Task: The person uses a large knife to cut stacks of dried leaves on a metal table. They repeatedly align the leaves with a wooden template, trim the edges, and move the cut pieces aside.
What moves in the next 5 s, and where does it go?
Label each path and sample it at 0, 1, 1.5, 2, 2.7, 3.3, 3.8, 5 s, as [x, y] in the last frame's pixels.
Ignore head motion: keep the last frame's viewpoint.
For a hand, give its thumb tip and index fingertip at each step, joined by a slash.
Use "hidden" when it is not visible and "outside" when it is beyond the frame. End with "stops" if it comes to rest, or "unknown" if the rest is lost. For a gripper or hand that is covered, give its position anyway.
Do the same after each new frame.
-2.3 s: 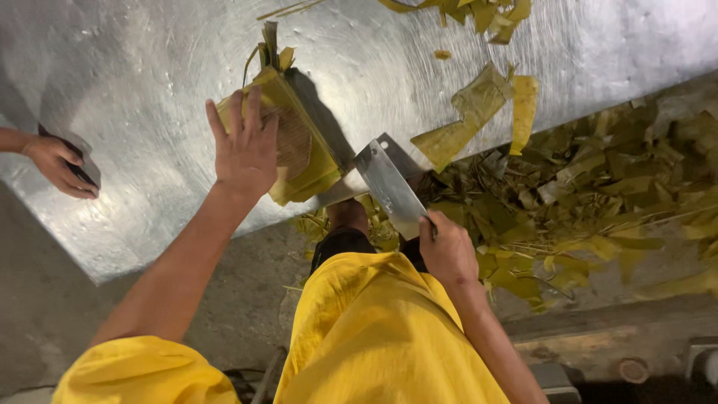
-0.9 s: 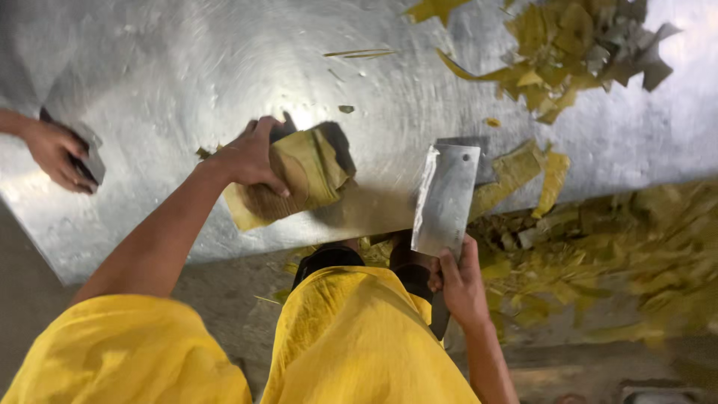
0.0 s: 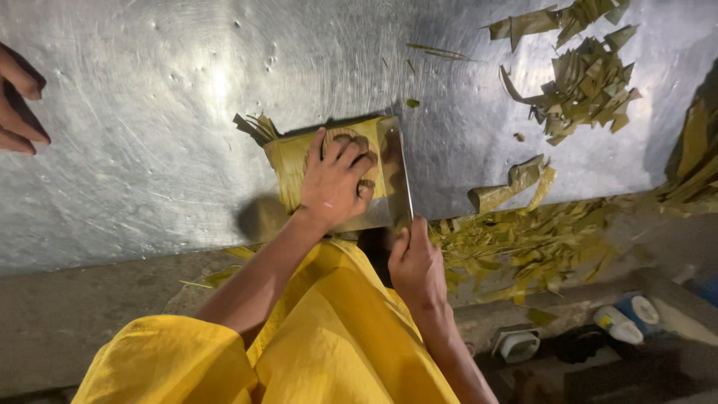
steel cleaver: [398, 182] [390, 143] [384, 170] [508, 234] [383, 196] [369, 201] [393, 147] [464, 168]
round wooden template: [340, 163] [345, 149] [345, 168] [343, 166] [341, 146] [347, 144] [344, 141] [349, 133]
stack of leaf sheets: [328, 166] [331, 150] [328, 169] [333, 166] [332, 146] [335, 138] [335, 134] [337, 131]
loose wide leaf strips: [516, 185] [516, 185] [516, 185] [549, 202] hidden hidden hidden hidden
bunch of leaf edge strips: hidden [418, 148] [418, 148] [489, 220] hidden hidden hidden hidden
left hand: [365, 186]/[369, 163] [372, 182]/[373, 157] [369, 187]/[370, 158] [361, 186]/[368, 164] [356, 177]/[363, 160] [368, 160]/[375, 140] [367, 154]/[373, 137] [373, 149]/[378, 123]
right hand: [403, 232]/[407, 226] [387, 205]/[396, 200] [382, 214]/[391, 202] [464, 250]/[492, 257] [357, 255]/[368, 245] [341, 253]/[363, 239] [357, 198]/[377, 188] [453, 214]/[453, 213]

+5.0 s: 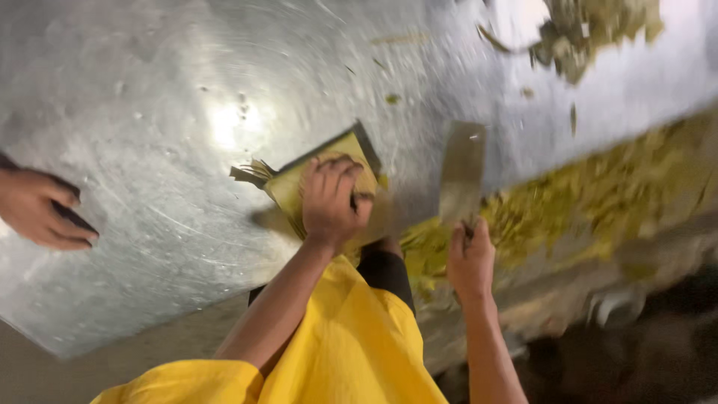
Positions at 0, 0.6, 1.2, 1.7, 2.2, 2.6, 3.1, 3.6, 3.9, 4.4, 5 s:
steel cleaver: [462, 177] [379, 143] [377, 138] [374, 132] [358, 125] [472, 84] [440, 180] [425, 189] [445, 153] [430, 161] [418, 165]
round wooden template: [334, 182] [344, 172] [349, 167] [352, 167] [349, 167] [345, 180] [355, 181] [341, 194] [296, 180] [337, 200] [358, 167]
stack of leaf sheets: [323, 183] [326, 178] [328, 174] [330, 175] [328, 175] [328, 186] [343, 184] [341, 194] [299, 179] [350, 183] [356, 161]
bunch of triangular leaf offcuts: hidden hidden hidden [388, 88] [389, 95] [473, 2] outside stops
left hand: [360, 190]/[359, 166] [367, 186]/[362, 160] [375, 179]/[367, 156] [380, 180]/[368, 156] [375, 185]/[365, 161] [367, 187]/[364, 160] [355, 195]/[366, 156] [340, 205]/[362, 167] [302, 187]/[288, 143] [330, 200]/[303, 203] [380, 162]/[382, 149]
right hand: [459, 226]/[461, 223] [426, 163]/[419, 146] [426, 155]/[419, 137] [414, 147]/[403, 132] [416, 150]/[404, 134] [481, 137]/[486, 132] [471, 203]/[473, 202] [462, 209]/[459, 202] [476, 195]/[474, 202] [456, 209]/[454, 212] [437, 214]/[438, 209]

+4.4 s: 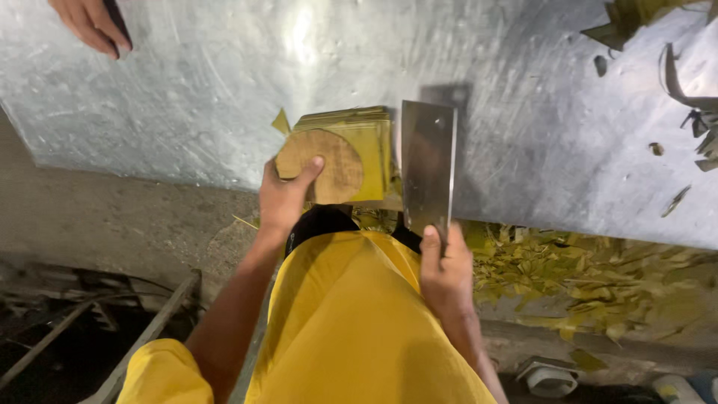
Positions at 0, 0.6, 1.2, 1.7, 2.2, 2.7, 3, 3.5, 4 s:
steel cleaver: [427, 171] [414, 169] [420, 166] [436, 136] [421, 126] [420, 122] [418, 125] [419, 123] [411, 106]
round wooden template: [320, 166] [355, 144] [361, 143] [375, 135] [370, 147] [370, 152] [370, 156] [370, 162] [371, 151]
stack of leaf sheets: [340, 155] [356, 137] [360, 128] [374, 119] [368, 135] stops
left hand: [313, 163]/[285, 153] [379, 150]/[388, 137] [392, 141]/[388, 143] [405, 132]/[400, 136] [398, 149]/[397, 149] [400, 143]/[400, 146] [394, 153]/[392, 155] [399, 159]/[399, 161] [392, 140]/[394, 144]
right hand: [430, 228]/[428, 229] [411, 225]/[414, 221] [415, 223]/[430, 207] [421, 179]/[429, 171] [417, 196]/[428, 187] [418, 186]/[430, 168] [415, 217]/[433, 169] [412, 204]/[428, 171] [404, 184]/[421, 141]

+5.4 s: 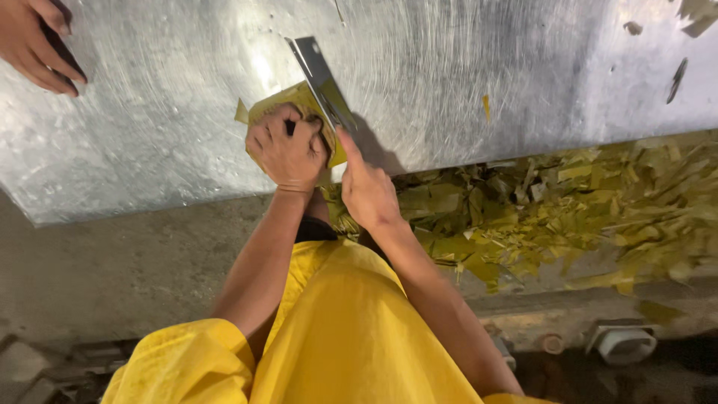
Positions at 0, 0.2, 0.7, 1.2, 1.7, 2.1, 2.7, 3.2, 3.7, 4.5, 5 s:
steel cleaver: [322, 90] [445, 135] [386, 169] [376, 183] [369, 187] [368, 176] [502, 204] [394, 105] [409, 102] [376, 86] [365, 70]
round wooden template: [289, 135] [289, 140] [306, 124] [319, 133] [319, 133] [320, 140] [318, 126] [345, 137] [351, 128] [365, 141] [353, 138]
stack of leaf sheets: [294, 129] [295, 131] [313, 120] [322, 123] [321, 120] [320, 124] [321, 115] [342, 129] [348, 122] [357, 128] [343, 125]
left hand: [314, 132]/[314, 133] [311, 125]/[311, 127] [326, 119]/[325, 118] [345, 131]/[345, 122] [345, 130]/[345, 123] [344, 124]/[343, 132] [346, 107]/[336, 119] [369, 126]/[369, 122] [376, 119]/[375, 114] [392, 120]/[387, 118] [382, 118]/[376, 113]
right hand: [354, 180]/[353, 137] [418, 186]/[440, 167] [374, 231]/[370, 218] [362, 241]/[357, 241] [355, 244]/[360, 238] [350, 219]/[360, 206] [455, 223]/[454, 219] [442, 155]/[443, 138] [461, 141]/[456, 118] [428, 111]/[421, 89] [419, 102]/[413, 82]

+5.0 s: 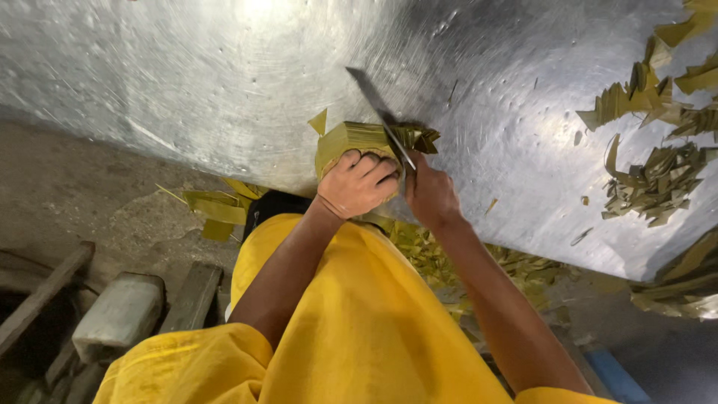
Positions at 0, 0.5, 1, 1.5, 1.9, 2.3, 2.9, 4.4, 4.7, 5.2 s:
steel cleaver: [381, 118] [395, 117] [409, 222] [380, 221] [364, 223] [384, 249] [363, 305] [686, 196] outside [473, 137]
round wooden template: [359, 180] [365, 180] [374, 175] [366, 170] [352, 168] [352, 159] outside [308, 181] [305, 204] [364, 250]
stack of leaf sheets: [357, 165] [365, 169] [375, 172] [365, 169] [350, 170] [348, 161] outside hidden hidden hidden
pile of leaf corner trimmings: [656, 182] [656, 182] [656, 182] [656, 182] [656, 182] [656, 182] [656, 182] [656, 182] outside [465, 156]
fan of triangular leaf offcuts: [417, 138] [425, 142] [468, 155] stops
left hand: [390, 180]/[389, 176] [392, 188]/[391, 185] [377, 197]/[395, 185] [388, 170]/[414, 169] [334, 162]/[358, 152] [337, 162]/[386, 142] outside [286, 176]/[280, 175] [290, 200]/[280, 206] [355, 260]/[353, 268]
right hand: [409, 170]/[410, 150] [412, 177]/[417, 164] [407, 259]/[396, 263] [382, 251]/[374, 246] [366, 261]/[358, 261] [371, 278]/[361, 273] [351, 316]/[343, 308] [645, 226]/[651, 214] outside [506, 183]/[499, 165]

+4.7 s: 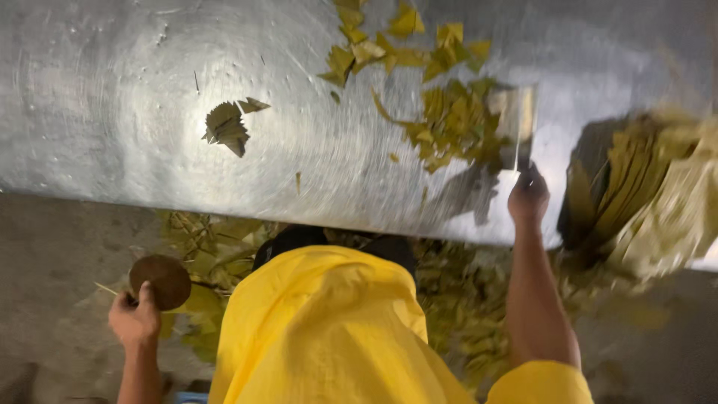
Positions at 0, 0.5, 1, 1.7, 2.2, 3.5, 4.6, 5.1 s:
steel cleaver: [521, 132] [303, 181] outside outside [255, 8] [206, 100] [309, 118] [412, 53]
round wooden template: [160, 282] [245, 325] [280, 385] [267, 344] [301, 374] [163, 310] [216, 113] [271, 14]
pile of leaf corner trimmings: [458, 123] [245, 174] hidden hidden hidden hidden hidden hidden
left hand: [146, 281]/[140, 292] [237, 340]/[240, 352] [275, 395]/outside [266, 361]/[271, 374] [296, 387]/[302, 400] [161, 327]/[164, 336] [192, 108]/[199, 107] [253, 18]/[254, 19]
right hand: [530, 165]/[532, 153] [351, 215]/[343, 202] [374, 7]/outside [285, 43]/[278, 29] [282, 17]/[271, 9] [265, 121]/[254, 112] [336, 172]/[338, 156] [410, 103]/[418, 90]

